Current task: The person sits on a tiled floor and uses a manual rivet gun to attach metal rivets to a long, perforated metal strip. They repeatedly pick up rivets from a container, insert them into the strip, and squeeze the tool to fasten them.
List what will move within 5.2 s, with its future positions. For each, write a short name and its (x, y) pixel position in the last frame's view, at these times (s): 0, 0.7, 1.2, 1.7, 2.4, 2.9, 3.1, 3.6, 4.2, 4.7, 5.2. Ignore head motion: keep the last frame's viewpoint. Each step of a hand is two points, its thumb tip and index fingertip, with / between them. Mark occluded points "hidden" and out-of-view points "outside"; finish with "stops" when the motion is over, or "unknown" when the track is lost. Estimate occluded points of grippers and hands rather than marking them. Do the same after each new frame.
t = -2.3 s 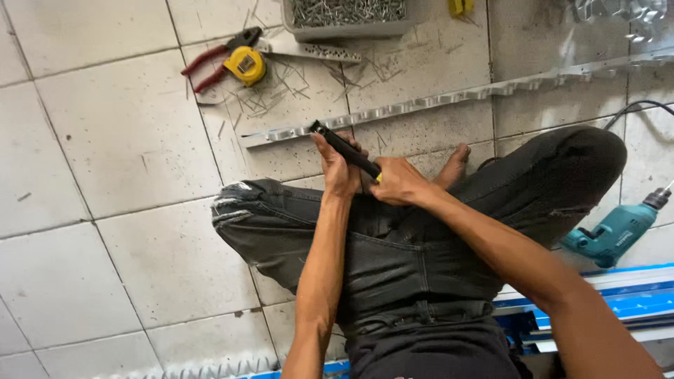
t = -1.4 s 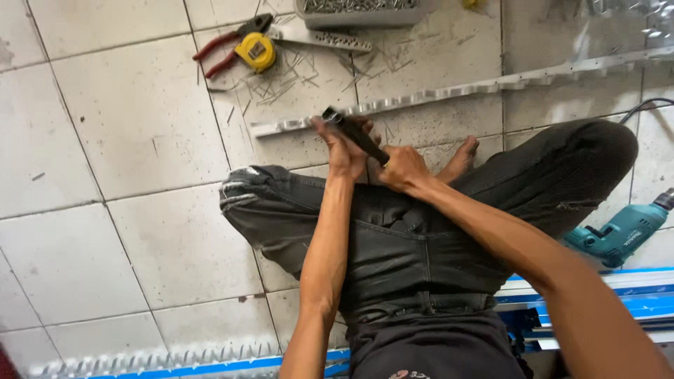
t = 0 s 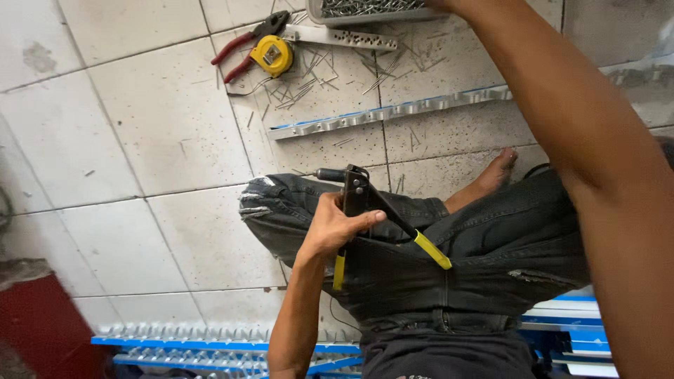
black rivet gun with yellow handles: (371, 208) (339, 196) (385, 211) (406, 217) (437, 171) (406, 151) (404, 146) (404, 144) (364, 155) (381, 159) (386, 161)
long perforated silver metal strip: (499, 94) (499, 94) (499, 94) (499, 94) (499, 94) (500, 101) (502, 100) (501, 107) (531, 103) stops
small silver rivet: hidden hidden (443, 218) (409, 175) (372, 127) hidden hidden hidden hidden hidden hidden
left hand: (383, 216)/(368, 219) (363, 207)/(335, 216) (395, 223)/(377, 219) (411, 227)/(394, 220) (377, 146)/(354, 122) (364, 127)/(361, 119) (364, 128)/(361, 120) (365, 128)/(359, 119) (328, 148)/(333, 138) (337, 135)/(375, 145) (339, 135)/(378, 142)

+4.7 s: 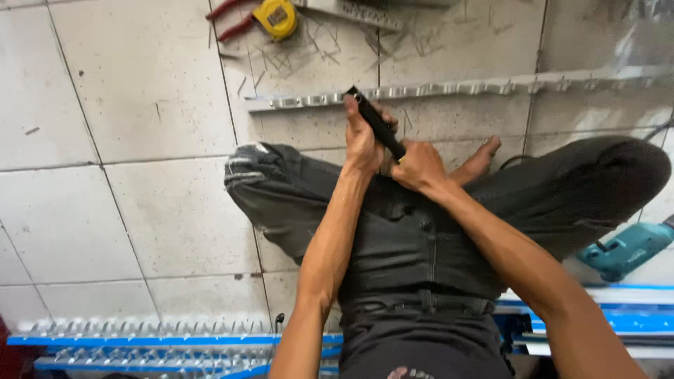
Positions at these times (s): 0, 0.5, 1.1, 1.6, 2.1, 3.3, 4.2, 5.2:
black rivet gun with yellow handles: (380, 128) (386, 130) (389, 125) (392, 128) (387, 121) (391, 155) (406, 183) (433, 123)
left hand: (344, 96)/(380, 110) (344, 97)/(381, 109) (347, 96)/(382, 107) (344, 96)/(381, 105) (332, 99)/(390, 100) (410, 169)/(399, 159) (412, 189)/(400, 184) (375, 94)/(373, 87)
right hand: (383, 160)/(396, 155) (389, 162)/(404, 152) (387, 161)/(404, 151) (393, 163)/(419, 144) (391, 152)/(401, 153) unknown

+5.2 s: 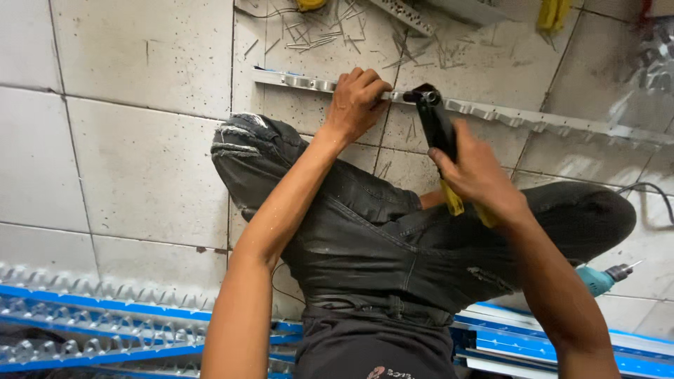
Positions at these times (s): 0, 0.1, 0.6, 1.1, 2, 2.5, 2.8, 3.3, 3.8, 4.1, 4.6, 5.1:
black rivet gun with yellow handles: (441, 139) (433, 133) (414, 113) (402, 123) (408, 128) (406, 132) (403, 124) (407, 128) (432, 126) (441, 122) (422, 192) (421, 156)
left hand: (387, 94)/(388, 86) (387, 94)/(388, 86) (376, 89)/(373, 84) (386, 88)/(407, 109) (380, 85)/(406, 108) (378, 87)/(406, 106) (374, 87)/(404, 107) (374, 81)/(414, 90) (397, 102)/(442, 101) (450, 135)/(437, 136) (434, 210)/(414, 201) (440, 184)/(426, 171)
right hand: (431, 152)/(441, 123) (424, 148)/(434, 123) (425, 134)/(422, 113) (398, 158)/(417, 96) (399, 164)/(414, 153) (401, 170)/(413, 159) (404, 173)/(419, 160) (402, 164)/(414, 164) (413, 167)/(422, 179) (469, 179)/(451, 197) outside (533, 79)/(548, 62)

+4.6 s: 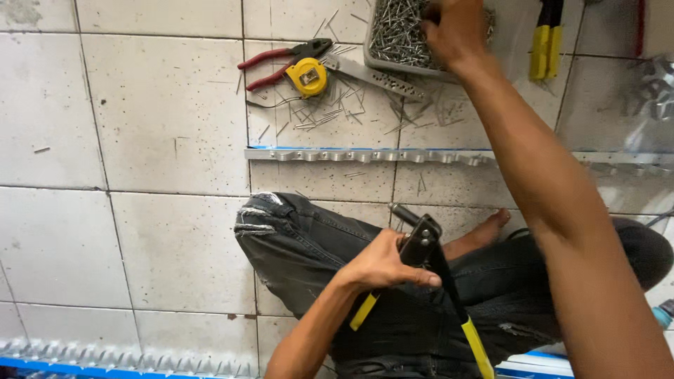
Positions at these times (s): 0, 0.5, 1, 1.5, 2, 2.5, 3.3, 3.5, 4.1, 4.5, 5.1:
black rivet gun with yellow handles: (427, 261) (421, 229) (437, 261) (432, 271) (501, 278) (429, 200) (414, 183) (408, 191) (401, 193) (404, 197) (407, 195)
long perforated silver metal strip: (482, 158) (482, 158) (482, 158) (482, 158) (482, 158) (464, 147) (460, 147) (456, 151) (486, 155) stops
small silver rivet: hidden hidden (554, 307) (512, 253) (481, 214) hidden hidden hidden hidden hidden hidden
left hand: (440, 281)/(421, 270) (442, 255)/(428, 240) (433, 269)/(424, 263) (429, 276)/(422, 270) (482, 270)/(473, 223) (378, 155)/(381, 147) (374, 150)/(376, 147) (373, 162)/(367, 145) (373, 165)/(402, 181) (366, 164)/(401, 177) (364, 159)/(398, 174)
right hand: (426, 23)/(427, 14) (520, 146)/(530, 131) (544, 303)/(560, 289) (497, 314)/(509, 309) (461, 304)/(454, 282) (418, 215)/(426, 188) (422, 199)/(421, 176) (400, 209)/(411, 155) (397, 220)/(410, 219) (411, 242)/(425, 234) (404, 235)/(422, 227)

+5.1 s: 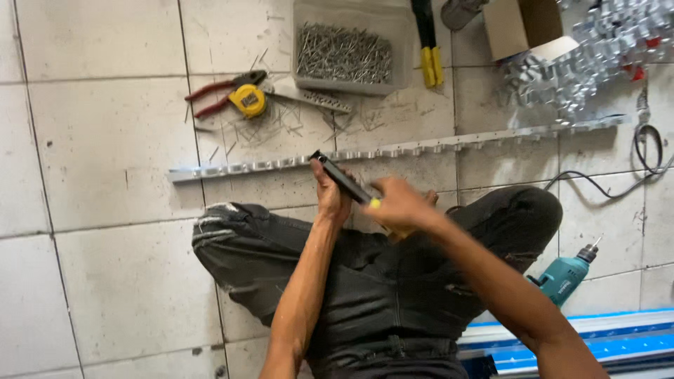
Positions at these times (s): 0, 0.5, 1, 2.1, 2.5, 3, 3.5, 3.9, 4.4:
black rivet gun with yellow handles: (350, 184) (351, 188) (347, 190) (354, 192) (351, 183) (364, 215) (372, 230) (404, 227) (377, 187)
long perforated silver metal strip: (404, 149) (404, 149) (404, 149) (404, 149) (404, 149) (404, 149) (404, 149) (404, 149) (387, 156)
left hand: (309, 161)/(340, 171) (315, 162)/(345, 175) (301, 160)/(345, 162) (362, 193)/(352, 205) (364, 188)/(355, 195) (382, 229)/(358, 218) (388, 241)/(368, 235) (427, 239)/(399, 221) (332, 167)/(331, 156)
right hand: (351, 212)/(368, 210) (360, 225)/(375, 218) (356, 220)/(364, 213) (343, 68)/(354, 66) (362, 68)/(369, 68) (398, 181)/(392, 176) (395, 230)/(390, 213) (388, 257)/(389, 219) (369, 194)/(374, 179)

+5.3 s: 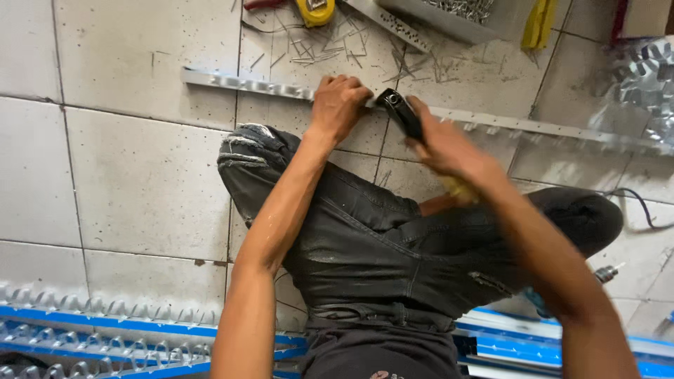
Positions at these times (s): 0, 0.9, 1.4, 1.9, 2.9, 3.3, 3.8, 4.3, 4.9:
black rivet gun with yellow handles: (412, 126) (401, 137) (397, 140) (401, 136) (397, 149) (417, 125) (419, 183) (386, 139) (414, 198)
long perforated silver metal strip: (434, 114) (457, 121) stops
left hand: (367, 106)/(368, 95) (379, 100)/(405, 121) (370, 100)/(400, 121) (376, 102)/(402, 122) (358, 107)/(405, 122) (422, 134)/(410, 136) (433, 196)/(416, 189) (404, 167)/(388, 154) (422, 212)/(406, 197)
right hand: (412, 145)/(409, 104) (402, 174)/(417, 168) (395, 173)/(407, 170) (398, 175)/(407, 164) (395, 175)/(404, 173) (455, 178)/(458, 203) (441, 15)/(450, 10) unknown

